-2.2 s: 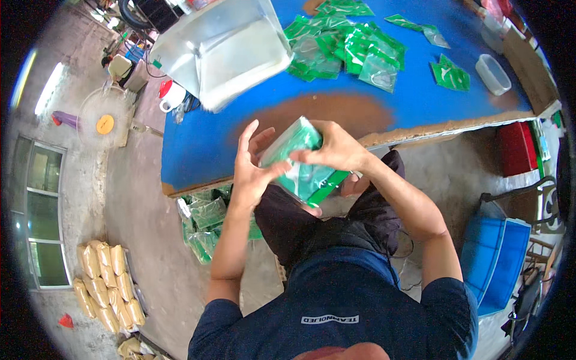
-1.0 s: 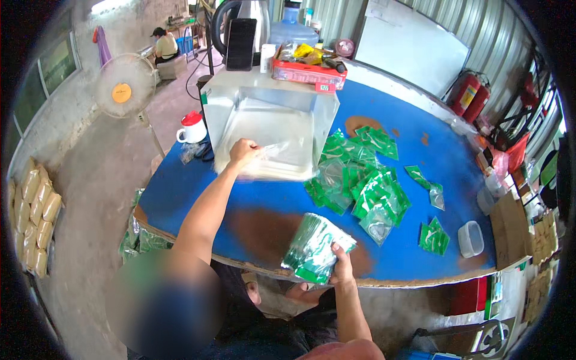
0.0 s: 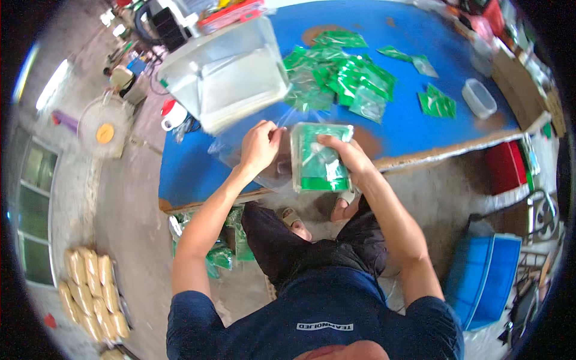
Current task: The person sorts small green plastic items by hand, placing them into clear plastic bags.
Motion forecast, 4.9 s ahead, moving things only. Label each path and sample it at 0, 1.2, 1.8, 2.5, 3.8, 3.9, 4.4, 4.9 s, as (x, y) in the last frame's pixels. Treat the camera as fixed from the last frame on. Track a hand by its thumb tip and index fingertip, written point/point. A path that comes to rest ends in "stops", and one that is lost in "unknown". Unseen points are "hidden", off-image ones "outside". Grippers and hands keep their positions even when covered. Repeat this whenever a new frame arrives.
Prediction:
thick stack of green packets: (322, 157) (307, 172) (312, 178) (296, 187) (290, 174) (284, 177) (272, 177) (272, 168)
large clear plastic bag: (261, 148) (301, 182) (324, 174) (316, 187) (311, 172) (304, 177) (293, 188) (295, 183)
left hand: (283, 130)/(275, 136) (317, 128)/(322, 117) (248, 148)/(220, 130) (252, 178)/(275, 171) (244, 182)/(265, 175) (242, 184)/(256, 178) (241, 186)/(253, 178) (240, 176)/(249, 171)
right hand: (322, 140)/(320, 140) (300, 160)/(298, 154) (308, 159)/(306, 158) (293, 149)/(288, 170) (325, 134)/(294, 150) (327, 133)/(292, 149) (299, 151)/(274, 164) (296, 149)/(289, 162)

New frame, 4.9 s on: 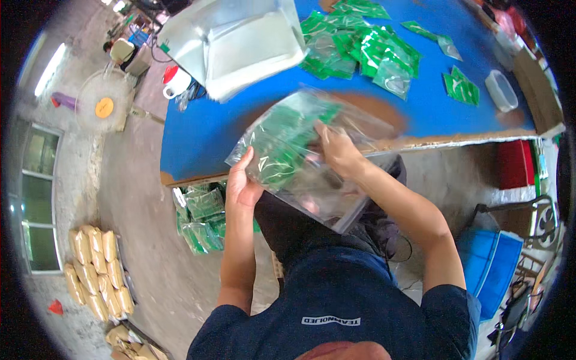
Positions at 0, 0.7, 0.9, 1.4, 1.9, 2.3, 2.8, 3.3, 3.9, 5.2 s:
thick stack of green packets: (286, 137) (281, 123) (291, 127) (281, 131) (243, 132) (228, 127) stops
large clear plastic bag: (311, 155) (301, 149) (306, 148) (294, 155) (262, 149) (249, 146) stops
small bunch of green packets: (461, 87) (461, 87) (461, 87) (461, 87) (461, 87) (461, 87) (461, 87) (461, 87) (461, 87) (430, 106)
loose heap of green packets: (389, 58) (389, 58) (389, 58) (389, 58) (381, 66) (387, 75) (397, 72) (403, 80) (417, 76) (359, 61)
left hand: (249, 145)/(259, 140) (241, 140)/(240, 133) (273, 117)/(275, 98) (279, 143)/(284, 117) (242, 148)/(250, 126) (338, 75)/(323, 63) (385, 68)/(359, 56) (384, 65)/(382, 62) (395, 58)/(407, 59) (350, 102)/(357, 69)
right hand: (314, 117)/(304, 131) (305, 128)/(288, 135) (317, 143)/(303, 138) (383, 81)/(383, 74) (355, 64)/(369, 46) (382, 53)/(394, 44) (400, 66)/(418, 53) (394, 68)/(399, 58) (421, 69)/(403, 62) (407, 115)/(428, 94)

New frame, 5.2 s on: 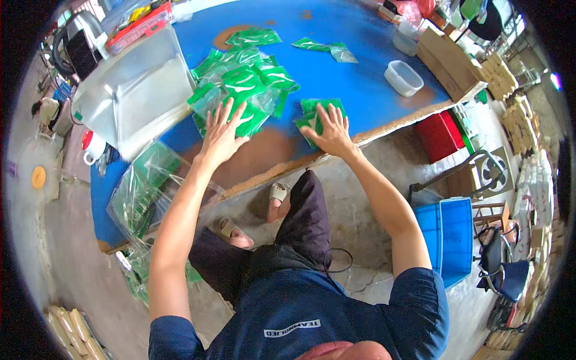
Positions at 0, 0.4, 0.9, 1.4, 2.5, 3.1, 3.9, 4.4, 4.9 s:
small bunch of green packets: (320, 117) (299, 132) (271, 156) (238, 177) (157, 192) (110, 189) (201, 207) (193, 213) (202, 206)
loose heap of green packets: (245, 94) (239, 109) (239, 109) (239, 109) (241, 94) (245, 124) (237, 126) (236, 134) (236, 139)
left hand: (244, 136)/(243, 103) (274, 237)/(271, 218) (294, 209)/(278, 176) (246, 184)/(245, 178) (178, 205)/(160, 194) (116, 193)/(107, 189) (211, 219)/(208, 209) (207, 224)/(206, 213) (211, 224)/(209, 214)
right hand: (302, 132)/(321, 105) (301, 155)/(308, 122) (284, 177)/(286, 143) (329, 144)/(327, 139) (247, 89)/(262, 71) (238, 124)/(247, 102) (219, 157)/(222, 147) (221, 131)/(226, 110) (236, 132)/(245, 109)

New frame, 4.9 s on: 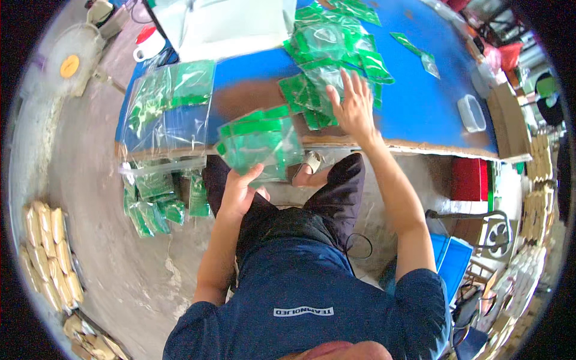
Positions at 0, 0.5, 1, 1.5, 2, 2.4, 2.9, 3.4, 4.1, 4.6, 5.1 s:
small bunch of green packets: (261, 144) (259, 149) (256, 151) (246, 161) (250, 156) (241, 155) (250, 156) (248, 154) (250, 153) (241, 158) (248, 151)
loose heap of green packets: (324, 94) (317, 94) (321, 94) (323, 104) (322, 101) (323, 99) (315, 100) (313, 101) (322, 100) (313, 100) (302, 108)
left hand: (260, 166)/(259, 155) (262, 174)/(264, 159) (257, 173)/(260, 158) (244, 187)/(249, 166) (249, 185)/(254, 164) (242, 176)/(245, 161) (250, 178)/(254, 162) (247, 174)/(253, 161) (244, 180)/(246, 160) (237, 189)/(241, 165) (239, 179)/(248, 164)
right hand: (328, 88)/(344, 72) (323, 104)/(332, 82) (322, 125)/(331, 98) (309, 148)/(306, 128) (329, 125)/(345, 99) (279, 166)/(282, 134) (286, 178)/(288, 140) (285, 177)/(280, 149) (298, 115)/(317, 94) (294, 142)/(307, 111) (303, 141)/(315, 111)

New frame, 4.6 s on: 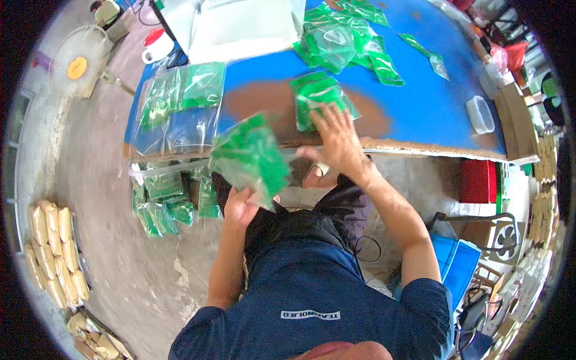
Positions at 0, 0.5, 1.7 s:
small bunch of green packets: (251, 160) (258, 153) (258, 172)
loose heap of green packets: (322, 101) (312, 109) hidden
left hand: (247, 191)/(251, 167) (249, 181)/(258, 166) (250, 200)/(258, 179)
right hand: (304, 144)/(316, 113) (313, 142)/(325, 112) (329, 55)/(326, 38)

